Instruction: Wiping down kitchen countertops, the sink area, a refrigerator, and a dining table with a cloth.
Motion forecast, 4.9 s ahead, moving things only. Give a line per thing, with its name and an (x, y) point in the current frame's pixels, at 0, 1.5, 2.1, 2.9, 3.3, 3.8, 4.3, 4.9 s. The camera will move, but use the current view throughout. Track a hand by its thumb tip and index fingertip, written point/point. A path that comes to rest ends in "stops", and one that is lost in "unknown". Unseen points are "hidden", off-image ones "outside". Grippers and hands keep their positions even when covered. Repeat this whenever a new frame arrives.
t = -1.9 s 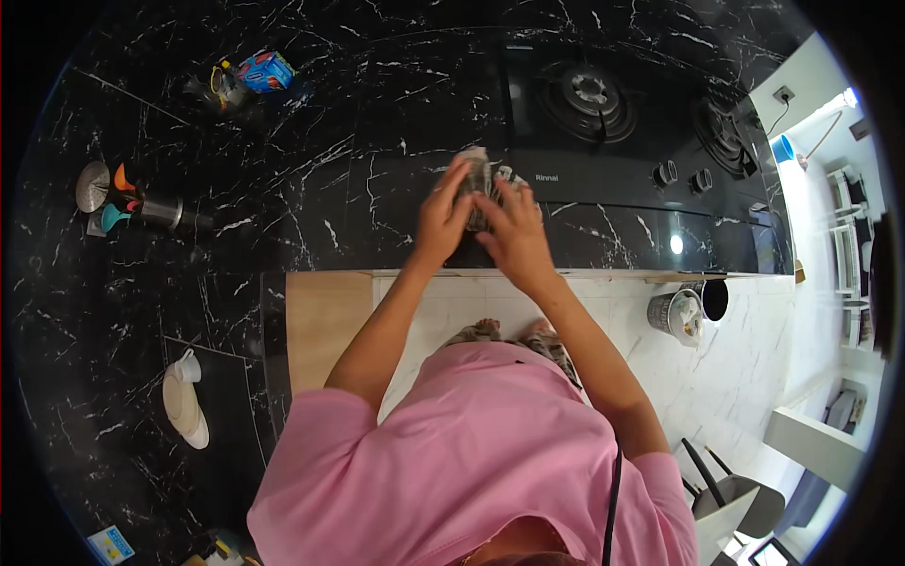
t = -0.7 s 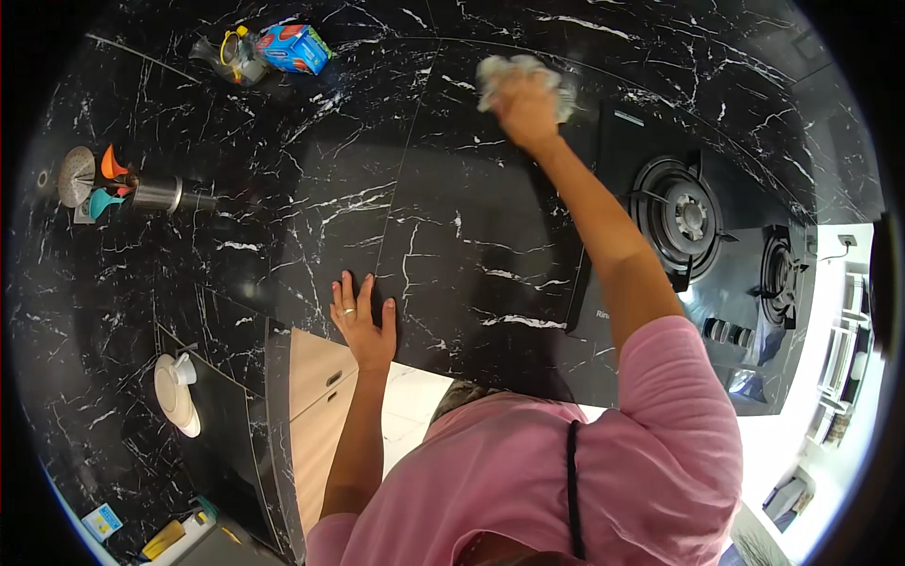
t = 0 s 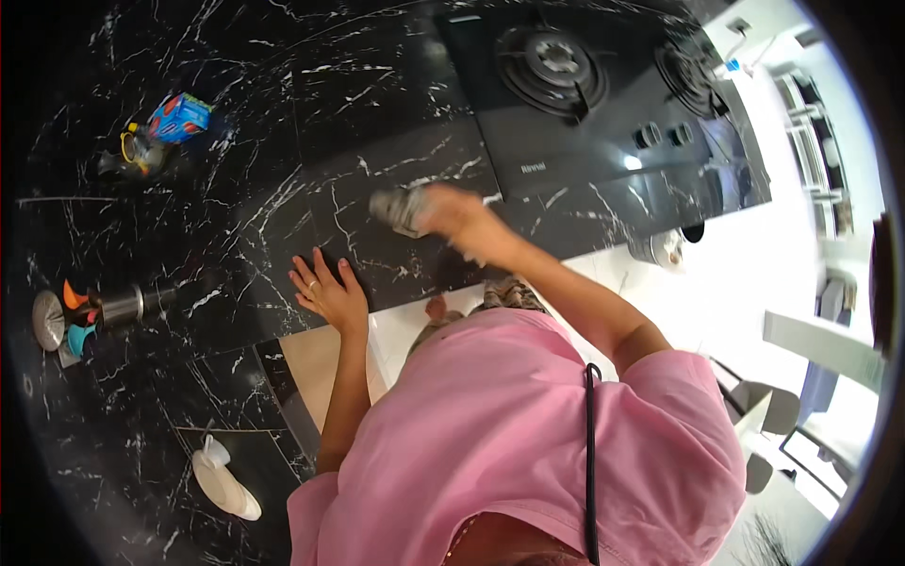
grey plaid cloth: (407, 211) (446, 206) (652, 217) (524, 125) (610, 112) (710, 181) (660, 171) (726, 153)
right hand: (428, 239)/(412, 218) (436, 243)/(423, 210) (639, 239)/(646, 217) (518, 156)/(517, 132) (597, 132)/(605, 112) (697, 188)/(710, 178) (650, 182)/(658, 158) (710, 146)/(719, 135)

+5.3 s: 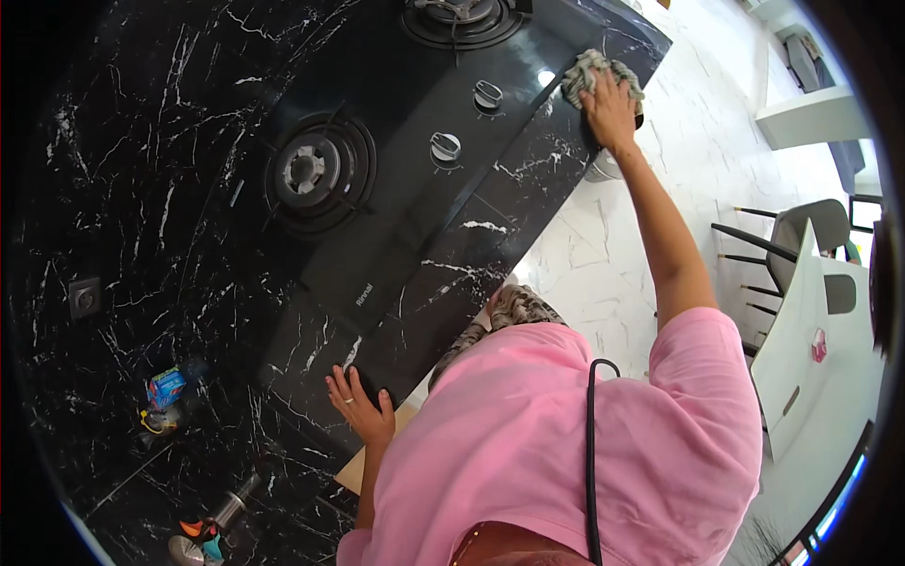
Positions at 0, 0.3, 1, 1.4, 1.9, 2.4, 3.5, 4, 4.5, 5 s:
grey plaid cloth: (600, 82) (545, 151) (413, 211) (329, 246) (315, 245) (394, 146) (475, 249) (439, 388) (481, 218) (330, 383)
right hand: (582, 91)/(595, 68) (525, 170)/(534, 136) (399, 243)/(390, 217) (334, 269)/(317, 241) (324, 272)/(304, 243) (391, 169)/(385, 140) (445, 281)/(448, 250) (443, 388)/(443, 379) (449, 235)/(459, 197) (329, 411)/(310, 387)

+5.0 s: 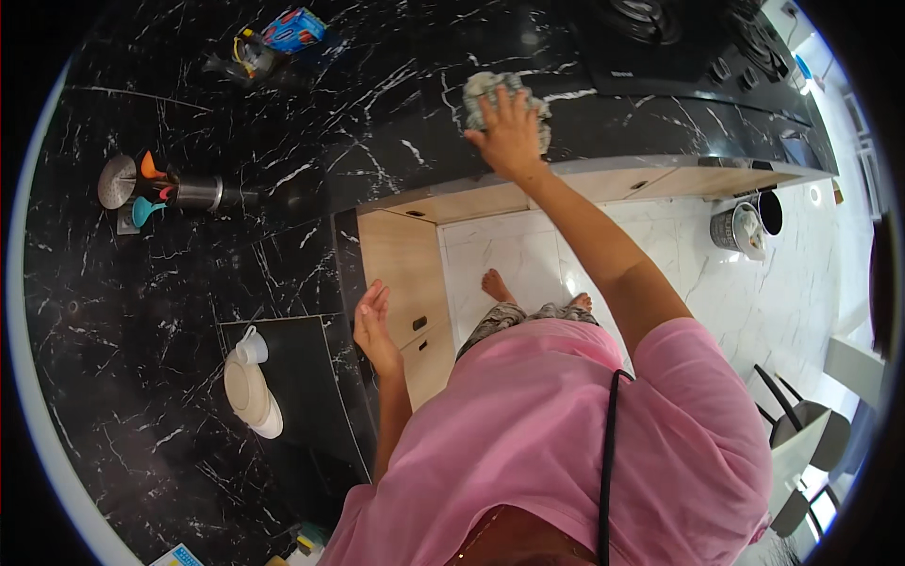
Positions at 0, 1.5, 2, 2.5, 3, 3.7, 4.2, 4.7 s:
grey plaid cloth: (503, 110) (464, 4) outside (356, 29) (412, 48) (606, 197) (598, 262) (726, 428)
grey striped checked cloth: hidden hidden hidden hidden hidden hidden (551, 238) (647, 365)
left hand: (359, 306)/(374, 286) (375, 152)/(350, 139) (376, 154)/(350, 142) (381, 150)/(353, 139) (379, 143)/(354, 132) (417, 148)/(415, 128) (552, 259)/(554, 228) (648, 359)/(661, 353)
right hand: (468, 133)/(482, 97) (454, 18)/outside outside (351, 46)/(343, 32) (408, 66)/(400, 47) (634, 192)/(603, 167) (633, 275)/(602, 245) (704, 443)/(710, 418)

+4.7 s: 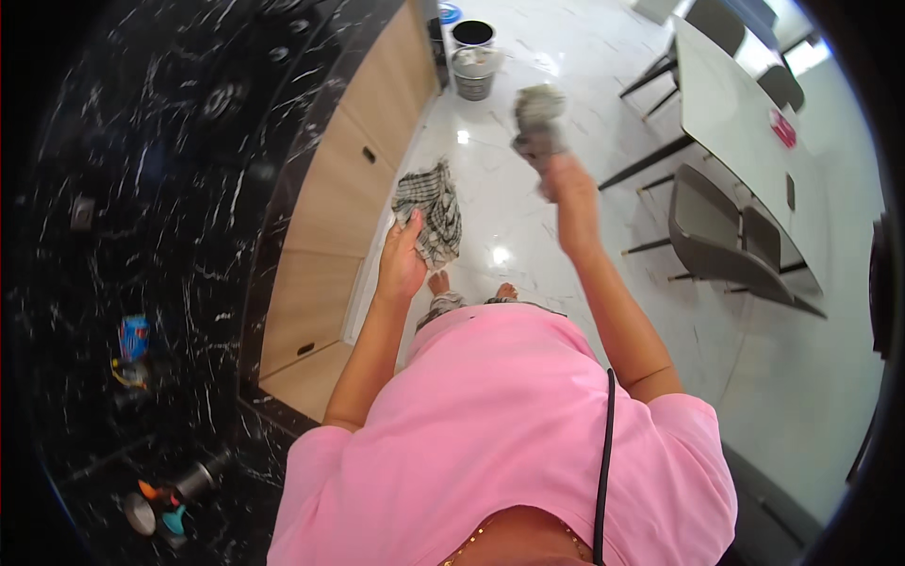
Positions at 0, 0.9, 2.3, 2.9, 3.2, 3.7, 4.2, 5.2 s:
grey plaid cloth: (539, 130) (642, 224) (744, 361) (764, 404) (790, 390) (827, 344) (807, 253) (817, 240)
grey striped checked cloth: (428, 212) (584, 198) hidden hidden hidden hidden hidden hidden
grey dining chair: (764, 248) (764, 248) (764, 248) (764, 248) (774, 269) (782, 288) (796, 301) (796, 301)
left hand: (414, 210)/(429, 193) (571, 167)/(599, 182) (762, 243)/(757, 242) (798, 304)/(796, 297) (810, 314)/(820, 302) (800, 315)/(806, 307) (806, 274)/(805, 259) (792, 269)/(793, 252)
right hand: (540, 163)/(526, 150) (639, 233)/(637, 221) (746, 365)/(744, 361) (766, 409)/(764, 404) (792, 394)/(790, 389) (827, 347)/(826, 344) (802, 254)/(806, 245) (813, 236)/(817, 227)

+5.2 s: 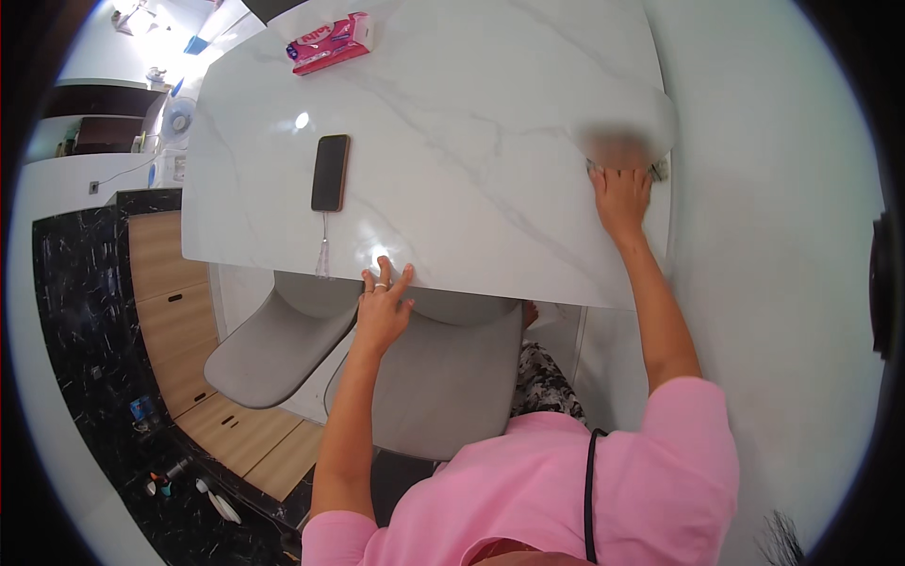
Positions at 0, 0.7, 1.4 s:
grey plaid cloth: (622, 156) (590, 223) (582, 268)
left hand: (411, 302)/(412, 265) (421, 292)/(418, 255) (290, 443)/(281, 428)
right hand: (600, 153)/(606, 125) (553, 237)/(564, 208) (582, 257)/(584, 247)

